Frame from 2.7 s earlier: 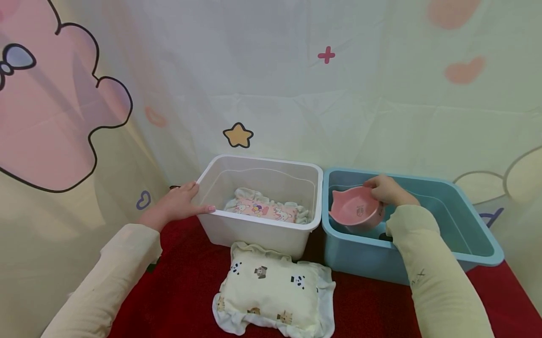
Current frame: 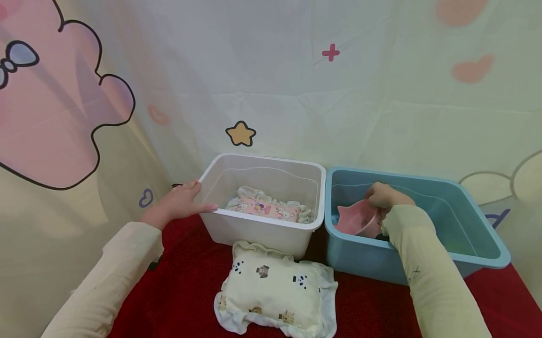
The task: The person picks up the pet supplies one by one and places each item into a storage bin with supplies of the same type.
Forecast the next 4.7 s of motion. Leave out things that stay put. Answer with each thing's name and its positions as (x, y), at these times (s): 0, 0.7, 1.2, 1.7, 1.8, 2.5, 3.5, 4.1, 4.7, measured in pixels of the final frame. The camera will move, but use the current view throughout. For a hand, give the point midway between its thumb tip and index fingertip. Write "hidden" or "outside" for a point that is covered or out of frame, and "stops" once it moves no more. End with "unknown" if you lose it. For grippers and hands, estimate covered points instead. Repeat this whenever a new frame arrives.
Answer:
right hand: (362, 200) (363, 200) (361, 201) (360, 203) (360, 203) (360, 206) (359, 210) (345, 208) (346, 204)

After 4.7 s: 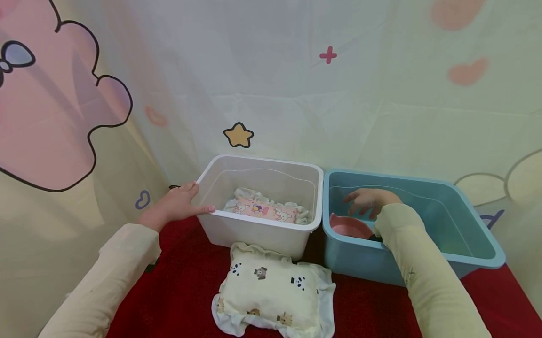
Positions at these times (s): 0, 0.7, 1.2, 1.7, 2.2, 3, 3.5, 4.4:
right hand: (344, 205) (348, 200) (354, 193) (357, 189) (360, 189) (365, 192) (365, 195) (367, 198)

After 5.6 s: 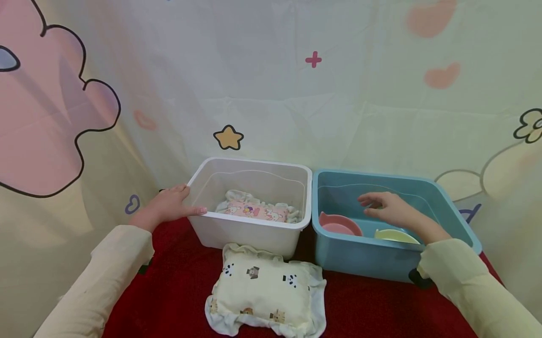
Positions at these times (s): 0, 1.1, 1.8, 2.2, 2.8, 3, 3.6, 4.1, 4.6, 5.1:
right hand: (358, 204) (354, 215) (354, 219) (354, 220) (353, 223) (351, 224) (344, 228) (339, 232) (330, 235) (328, 241)

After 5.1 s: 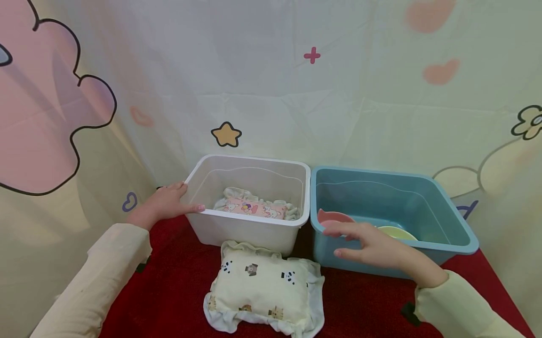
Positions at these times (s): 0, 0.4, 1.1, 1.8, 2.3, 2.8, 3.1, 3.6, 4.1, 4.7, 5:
right hand: (326, 239) (322, 244) (316, 251) (311, 259) (309, 261) (308, 261) (307, 262) (305, 262) (304, 262) (299, 262) (296, 263)

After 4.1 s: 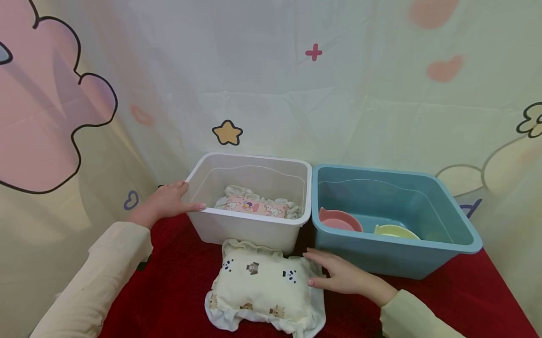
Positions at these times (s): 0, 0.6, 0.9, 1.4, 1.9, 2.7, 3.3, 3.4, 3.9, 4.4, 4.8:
right hand: (306, 261) (300, 261) (298, 262) (296, 263) (294, 264) (293, 265) (291, 269) (291, 269) (289, 270) stops

